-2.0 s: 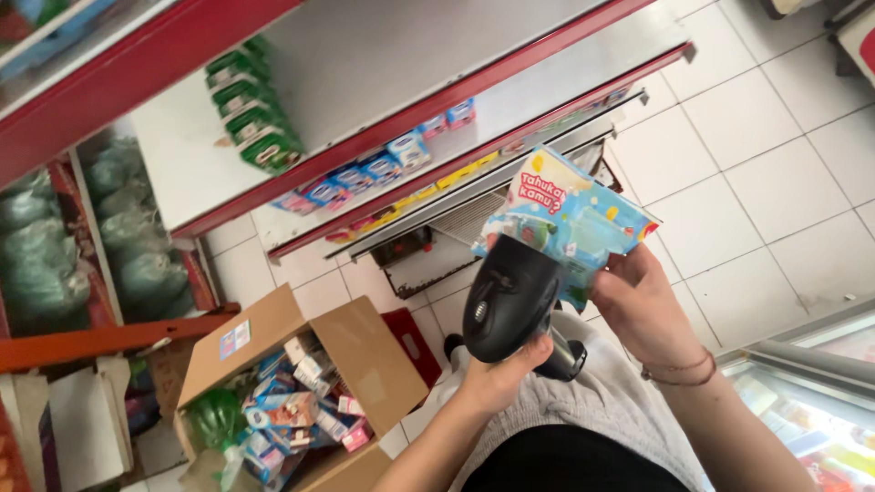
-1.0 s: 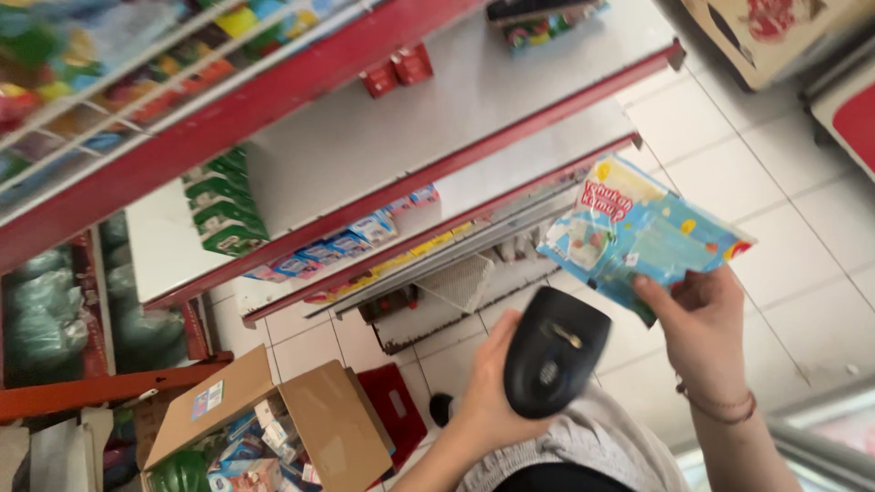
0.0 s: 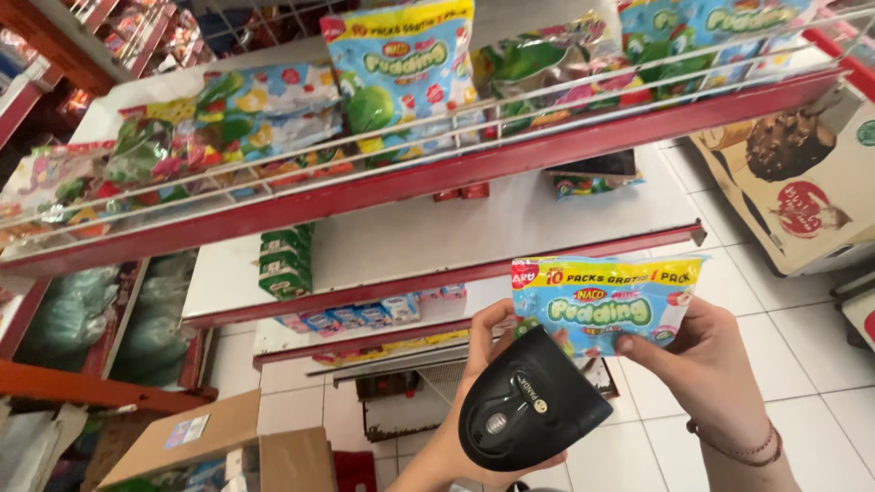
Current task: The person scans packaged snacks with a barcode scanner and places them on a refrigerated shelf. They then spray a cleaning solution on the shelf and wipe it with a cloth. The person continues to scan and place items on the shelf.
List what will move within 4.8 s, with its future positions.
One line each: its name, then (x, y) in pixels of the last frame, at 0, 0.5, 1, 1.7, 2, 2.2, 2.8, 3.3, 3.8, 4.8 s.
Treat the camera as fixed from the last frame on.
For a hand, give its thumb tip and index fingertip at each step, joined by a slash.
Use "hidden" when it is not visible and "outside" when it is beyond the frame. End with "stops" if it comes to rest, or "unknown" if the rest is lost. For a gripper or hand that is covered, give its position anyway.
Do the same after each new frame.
blue pudding snack bag: (604, 306) (697, 115) outside outside outside outside outside hidden hidden hidden
black barcode scanner: (529, 403) (609, 241) (705, 107) (718, 112) (692, 149) (675, 169) (552, 275) (414, 450) outside outside
left hand: (564, 456)/(560, 373) (611, 295)/(617, 218) (717, 165)/(715, 90) (706, 167)/(727, 86) (687, 191)/(697, 115) (681, 210)/(686, 152) (579, 315)/(568, 287) (447, 472)/(440, 463) outside outside
right hand: (619, 341)/(621, 301) (701, 181)/(760, 128) (796, 77)/(859, 28) (731, 74)/(784, 15) (737, 66)/(779, 17) (748, 74)/(800, 23) (654, 234)/(668, 218) (469, 401)/(469, 383) outside/(319, 487) outside

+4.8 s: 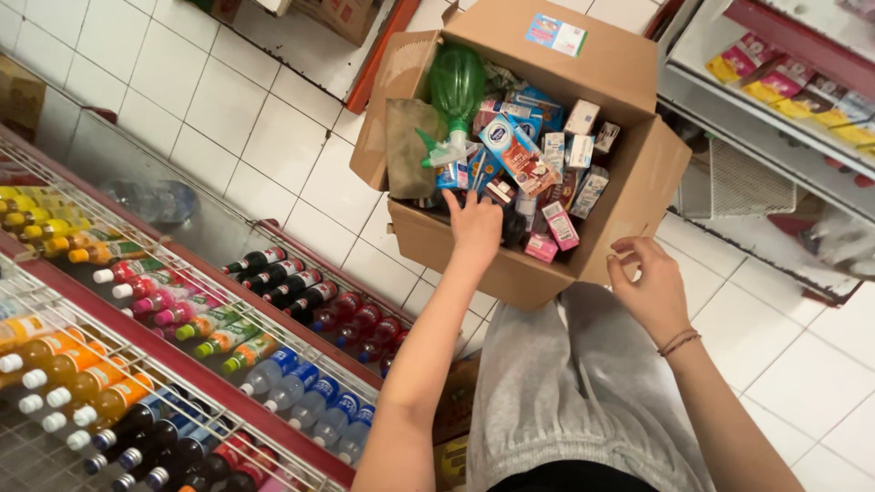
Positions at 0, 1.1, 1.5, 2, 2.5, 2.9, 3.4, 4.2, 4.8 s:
black barcode scanner: (510, 230) (486, 229) stops
open cardboard box of groceries: (520, 157) (517, 152) (522, 177) (515, 189) (504, 203) (504, 204) (503, 210) (586, 290) (656, 360)
olive green cloth: (412, 148) (412, 148) (412, 148) (433, 167) (421, 254) stops
left hand: (488, 219)/(490, 219) (386, 141)/(377, 130) (406, 140)/(409, 141) (437, 151)/(444, 148) (415, 153)/(404, 157) (414, 157)/(405, 159) (424, 145)/(415, 149) (579, 206)/(562, 204) (757, 298)/(746, 288)
right hand: (612, 258)/(615, 250) (602, 210)/(627, 220) (608, 208)/(621, 230) (607, 219)/(614, 238) (594, 224)/(605, 248) (600, 231)/(599, 252) (597, 258)/(591, 279) (654, 384)/(642, 393) (681, 454)/(659, 458)

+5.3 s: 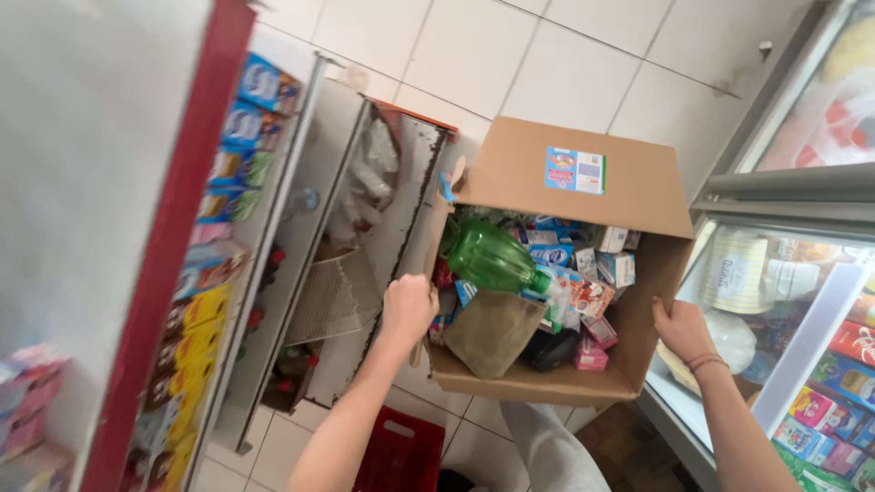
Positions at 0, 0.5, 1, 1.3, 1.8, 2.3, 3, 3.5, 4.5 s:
open cardboard box of groceries: (554, 271) (574, 234) (579, 207) (579, 200) (565, 187) stops
red Bintang crate: (403, 454) (403, 454) (403, 454) (403, 454) (403, 454) (403, 454) outside (453, 480) (503, 439)
left hand: (432, 287)/(424, 293) (475, 217)/(468, 221) (478, 195)/(473, 196) (473, 184)/(472, 185) (491, 283)/(482, 248) outside outside outside outside
right hand: (654, 299)/(665, 321) (663, 256)/(675, 277) (664, 234)/(675, 254) (668, 224)/(675, 239) (603, 269)/(608, 272) (449, 444)/(460, 441) outside outside (448, 468)/(409, 440)

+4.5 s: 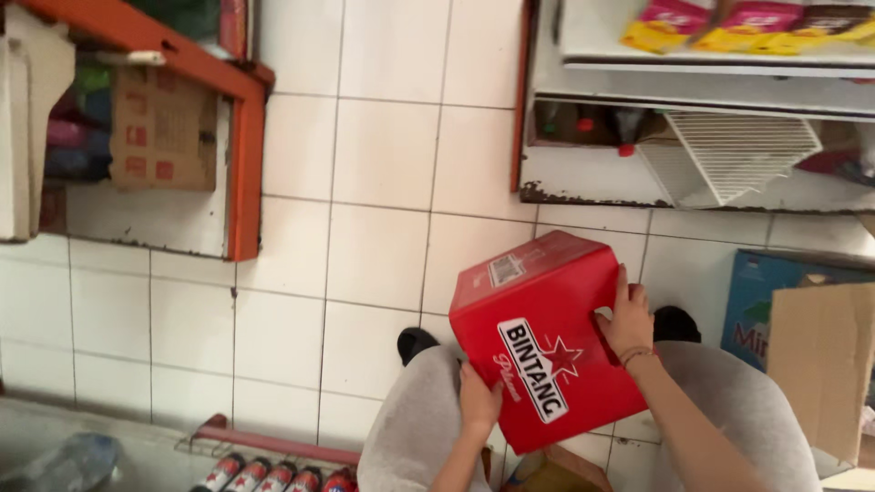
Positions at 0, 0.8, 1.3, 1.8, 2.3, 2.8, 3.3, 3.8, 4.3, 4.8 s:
red Bintang crate: (547, 342) (616, 374) (770, 414) (770, 414) (770, 414) (770, 414) (770, 414) hidden hidden hidden
left hand: (500, 380)/(473, 360) (587, 319)/(595, 272) (724, 275)/(745, 230) outside outside outside outside outside unknown
right hand: (596, 318)/(625, 267) (639, 317)/(609, 283) outside outside outside outside outside outside outside unknown

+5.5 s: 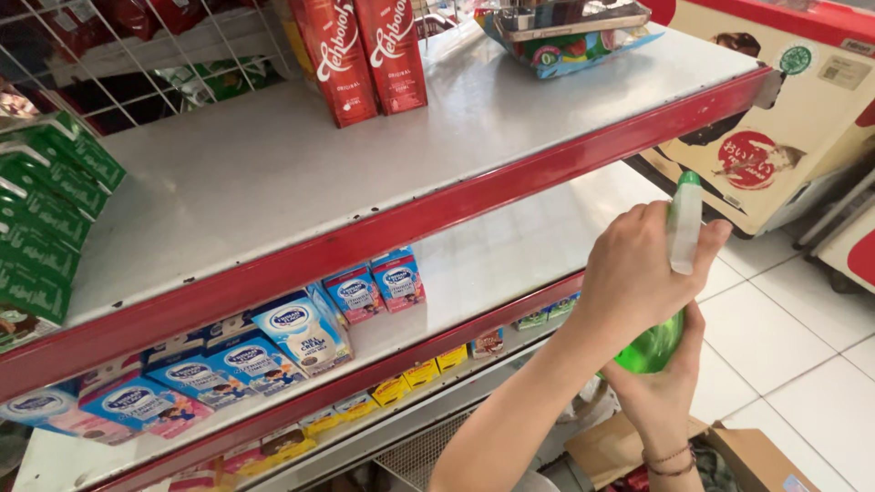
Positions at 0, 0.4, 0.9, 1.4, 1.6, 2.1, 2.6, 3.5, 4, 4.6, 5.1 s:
green spray bottle: (654, 321) (547, 363) (452, 396) (392, 414) (361, 429) (257, 489) outside outside outside (514, 469) (614, 418)
left hand: (726, 230)/(676, 239) (562, 266)/(535, 266) (433, 308)/(419, 302) (341, 325)/(349, 323) (292, 348)/(308, 343) (131, 435)/(153, 418) outside outside (400, 433)/(394, 428) (497, 395)/(492, 379) (617, 341)/(606, 340)
right hand: (593, 348)/(679, 292) (500, 400)/(565, 323) (414, 455)/(469, 354) (356, 479)/(404, 369) outside/(373, 380) outside/(262, 435) outside outside outside/(444, 462) outside/(534, 427) (586, 450)/(629, 387)

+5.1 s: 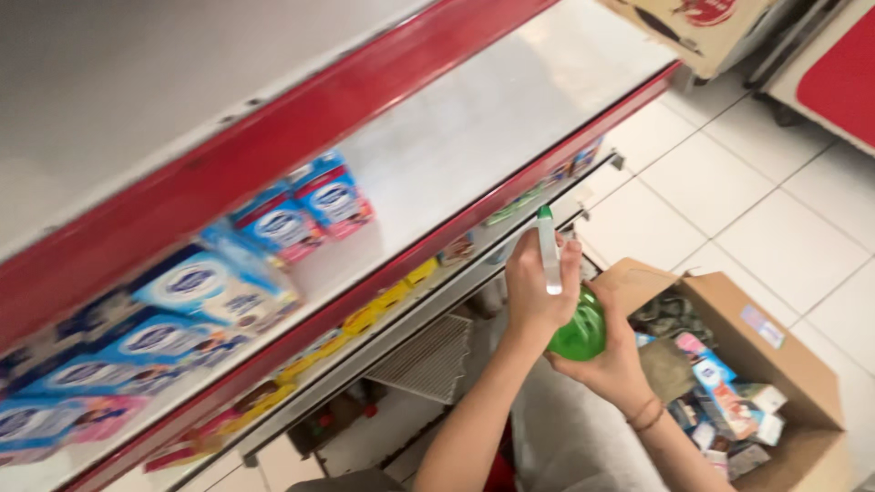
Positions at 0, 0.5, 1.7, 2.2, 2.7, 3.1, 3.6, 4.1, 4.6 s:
green spray bottle: (574, 318) (640, 274) (682, 339) (697, 327) (697, 327) hidden hidden hidden hidden
olive green cloth: (664, 369) (664, 369) (634, 403) (764, 394) (635, 310) (411, 202) (460, 92) outside (489, 91)
left hand: (575, 243)/(563, 242) (670, 196)/(646, 188) (664, 362)/(686, 341) (700, 375)/(705, 341) (658, 332)/(613, 251) (468, 242)/(504, 190) (479, 112)/(491, 42) outside (511, 112)/(528, 45)
right hand: (548, 354)/(587, 284) (611, 308)/(655, 245) (650, 390)/(647, 393) (797, 399)/(796, 388) (658, 297)/(641, 271) (626, 161)/(637, 95) (677, 44)/outside outside (732, 20)/outside

